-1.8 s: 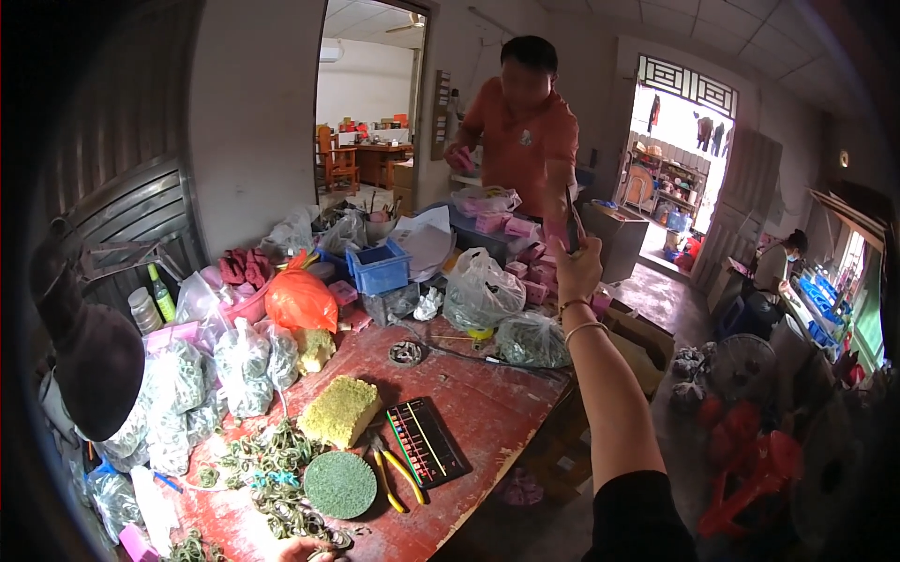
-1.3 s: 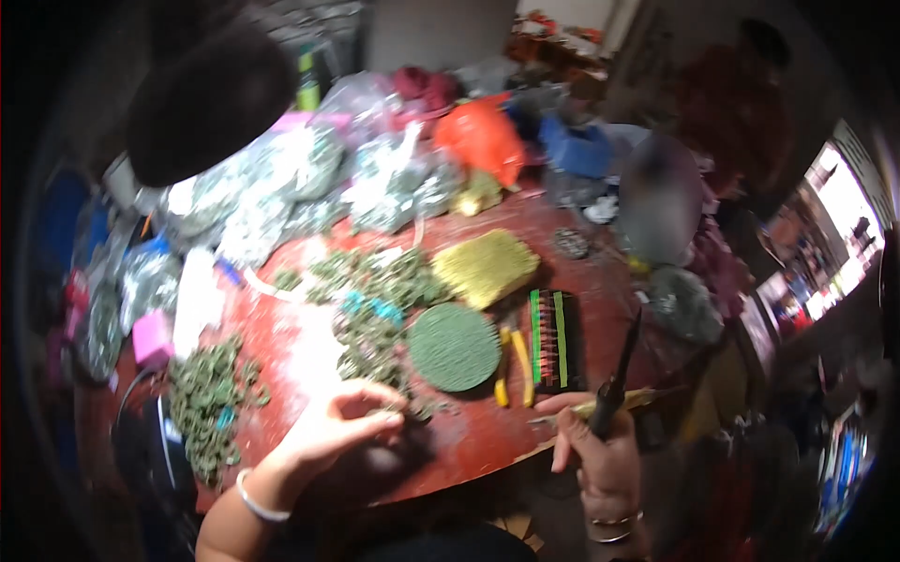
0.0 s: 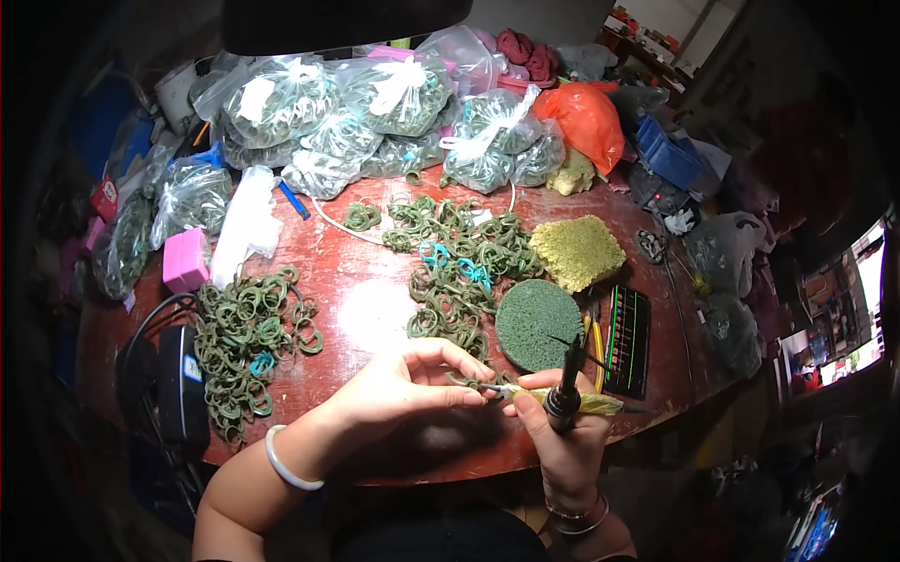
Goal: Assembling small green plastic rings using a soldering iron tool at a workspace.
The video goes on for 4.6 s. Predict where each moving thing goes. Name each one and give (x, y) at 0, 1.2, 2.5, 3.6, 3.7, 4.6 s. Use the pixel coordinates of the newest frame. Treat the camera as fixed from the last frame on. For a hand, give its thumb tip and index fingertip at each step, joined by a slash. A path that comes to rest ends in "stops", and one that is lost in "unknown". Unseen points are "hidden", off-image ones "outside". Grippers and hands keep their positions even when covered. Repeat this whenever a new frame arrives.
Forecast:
black soldering iron: (565, 393) (572, 393) (545, 417) (530, 425) (532, 424) (592, 393)
craft knife with yellow wrapped handle: (570, 400) (578, 398) (586, 430) (574, 434) (577, 433) (611, 423)
left hand: (470, 395)/(482, 374) (474, 396)/(480, 371) (470, 400)/(478, 378) (468, 403)/(476, 381) (470, 404)/(478, 381) outside/(675, 502)
right hand: (517, 400)/(529, 379) (526, 400)/(534, 381) (546, 436)/(565, 422) (535, 441)/(555, 429) (536, 440)/(556, 428) (593, 412)/(590, 413)

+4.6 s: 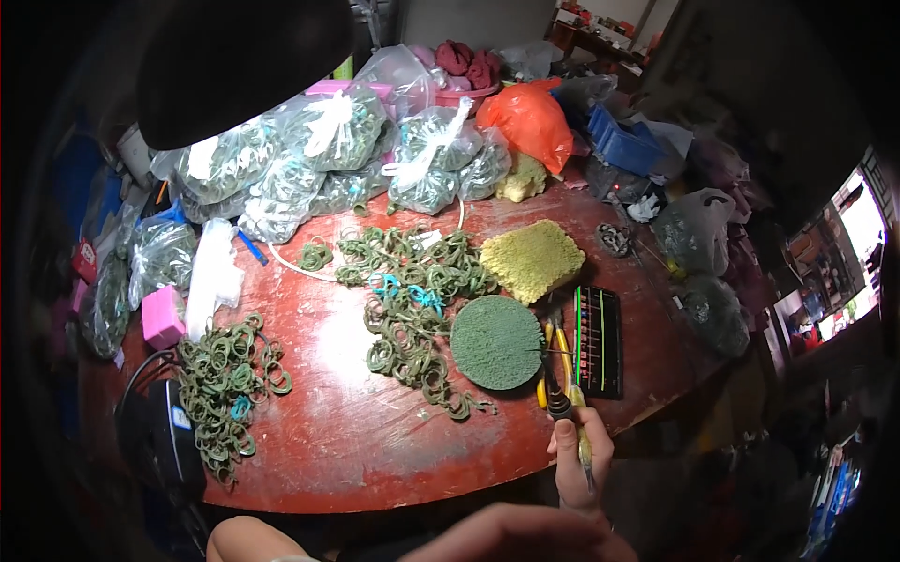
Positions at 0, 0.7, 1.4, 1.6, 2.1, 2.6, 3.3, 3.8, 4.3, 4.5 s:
black soldering iron: (557, 400) (586, 311) (506, 426) (510, 423) (530, 413) (511, 412) (487, 423) (490, 424) (551, 406) (585, 347)
craft knife with yellow wrapped handle: (581, 429) (612, 335) (546, 435) (549, 435) (528, 424) (501, 410) (504, 417) (523, 423) (567, 409) (612, 375)
small green plastic ring piece: hidden (521, 493) (422, 396) stops
left hand: outside/(602, 539) (540, 510)/(547, 484) (418, 418)/(429, 401) (417, 413)/(434, 395) (417, 414)/(428, 393) (419, 422)/(424, 405) (421, 422)/(430, 397) (423, 422)/(431, 397) (416, 413)/(424, 395) (415, 411)/(425, 401)
right hand: (559, 420)/(558, 420) (590, 323)/(602, 314) (511, 446)/(528, 428) (511, 445)/(527, 427) (495, 428)/(507, 392) (465, 422)/(467, 398) (460, 431)/(456, 402) (472, 423)/(475, 405) (517, 411)/(527, 385) (573, 368)/(595, 345)

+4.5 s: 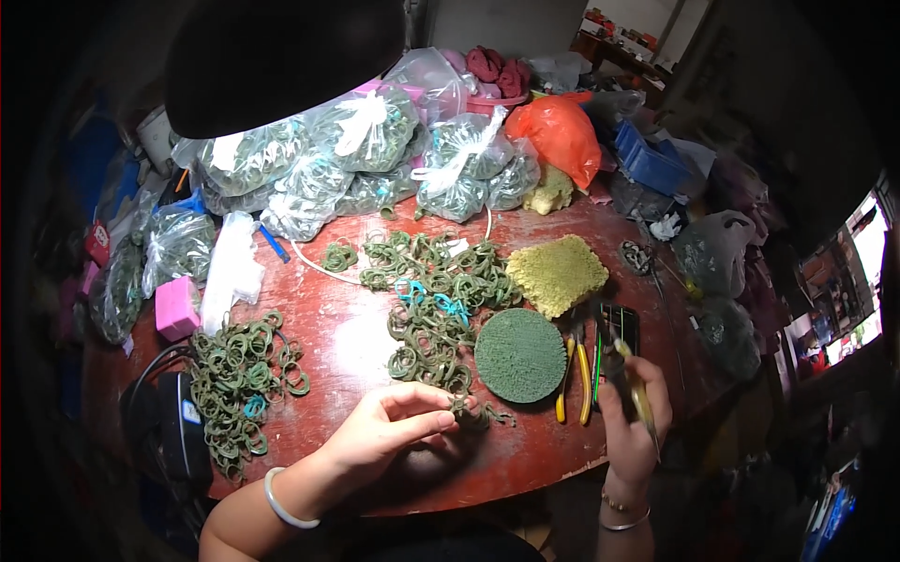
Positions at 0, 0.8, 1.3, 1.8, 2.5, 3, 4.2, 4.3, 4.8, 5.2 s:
black soldering iron: (613, 365) (531, 447) (590, 458) (532, 454) (586, 430) (511, 479) (605, 343) (597, 343) (523, 447) (577, 452)
craft knife with yellow wrapped handle: (637, 393) (567, 456) (555, 447) (526, 446) (556, 429) (509, 454) (629, 371) (623, 374) (564, 455) (547, 440)
small green plastic ring piece: (458, 407) (454, 410) (454, 416) (456, 432) (461, 421) (448, 428) (452, 408) (452, 405) (454, 414) (458, 417)
left hand: (445, 419)/(455, 409) (441, 421)/(449, 391) (450, 432)/(456, 405) (454, 437)/(458, 415) (457, 436)/(465, 409) (454, 429)/(454, 403) (442, 420)/(454, 390) (444, 419)/(455, 390) (445, 423)/(457, 397) (446, 426)/(461, 403)
right hand: (600, 384)/(623, 363) (526, 462)/(546, 445) (525, 458)/(529, 423) (489, 451)/(486, 432) (532, 431)/(529, 417) (470, 461)/(476, 437) (611, 361)/(624, 349) (605, 366)/(620, 354) (523, 465)/(545, 448) (516, 450)/(520, 421)

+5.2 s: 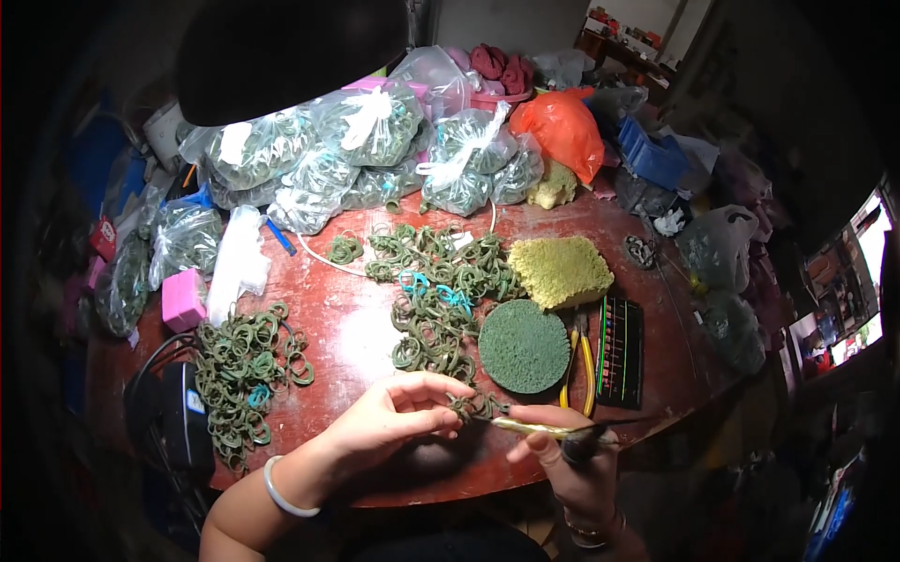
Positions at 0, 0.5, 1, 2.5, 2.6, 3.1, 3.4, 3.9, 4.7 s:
black soldering iron: (582, 444) (548, 429) (496, 453) (504, 407) (491, 407) (491, 392) (558, 435) (546, 433) (520, 452)
craft knife with yellow wrapped handle: (551, 431) (540, 420) (535, 435) (544, 415) (535, 415) (539, 404) (562, 418) (551, 415) (545, 433)
left hand: (450, 416)/(465, 394) (453, 429)/(470, 408) (457, 427)/(474, 405) (463, 424)/(461, 397) (463, 426)/(459, 399) (459, 434)/(471, 404) stops
right hand: (520, 441)/(524, 412) (509, 435)/(506, 416) (489, 436)/(489, 420) (497, 412)/(504, 386) (489, 411)/(496, 385) (485, 408)/(492, 380) (511, 430)/(517, 411) (499, 430)/(506, 410) (489, 438)/(502, 421)

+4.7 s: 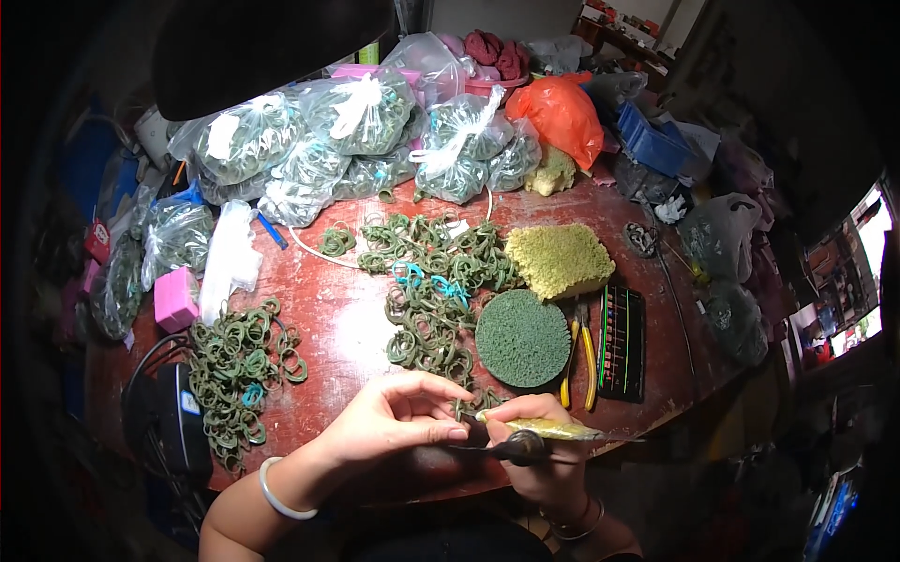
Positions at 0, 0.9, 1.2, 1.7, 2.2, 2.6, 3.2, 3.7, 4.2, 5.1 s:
black soldering iron: (517, 448) (486, 431) (480, 426) (510, 431) (508, 428) (526, 426) (530, 432) (506, 441) (626, 322) (542, 427)
craft knife with yellow wrapped handle: (543, 429) (525, 420) (522, 418) (537, 419) (533, 421) (540, 418) (544, 423) (533, 434) (652, 357) (551, 413)
small green plastic ring piece: (467, 414) (456, 404) (453, 401) (462, 410) (463, 413) (464, 410) (464, 409) (462, 413) (462, 405) (454, 413)
right hand: (485, 435)/(499, 417) (469, 425)/(477, 407) (467, 424)/(473, 407) (485, 418)/(493, 402) (481, 421)/(490, 408) (485, 425)/(492, 407) (491, 428)/(500, 412) (485, 426)/(493, 409) (610, 347)/(616, 338) (499, 425)/(500, 402)

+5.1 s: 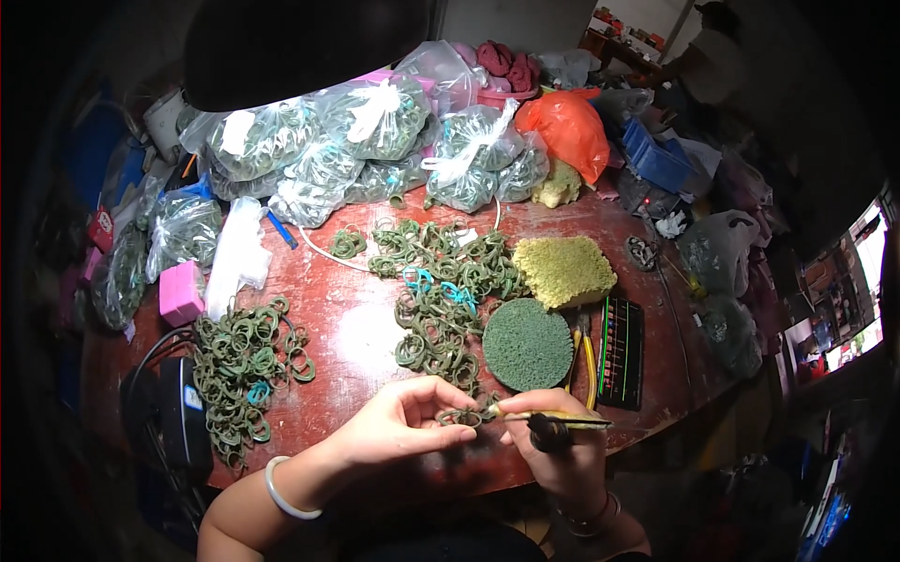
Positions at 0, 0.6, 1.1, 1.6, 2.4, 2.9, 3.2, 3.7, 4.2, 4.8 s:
black soldering iron: (547, 431) (571, 426) (591, 336) (592, 439) (506, 443) (481, 457) (526, 420) (538, 427) (488, 454) (502, 453)
craft knife with yellow wrapped handle: (555, 417) (567, 414) (620, 375) (568, 425) (536, 428) (517, 434) (556, 407) (563, 417) (516, 436) (532, 435)
left hand: (463, 436)/(474, 407) (464, 435)/(475, 406) (458, 421)/(462, 394) (460, 424)/(468, 399) (463, 428)/(471, 401) (464, 443)/(473, 416) (465, 440)/(476, 411) (462, 433)/(473, 406) (458, 429)/(459, 407) (450, 426)/(451, 404)
right hand: (505, 429)/(508, 406) (526, 415)/(534, 395) (599, 367)/(614, 354) (531, 437)/(542, 405) (502, 431)/(497, 405) (496, 448)/(486, 420) (515, 431)/(504, 413) (516, 430)/(514, 403) (492, 441)/(486, 416) (491, 437)/(492, 420)

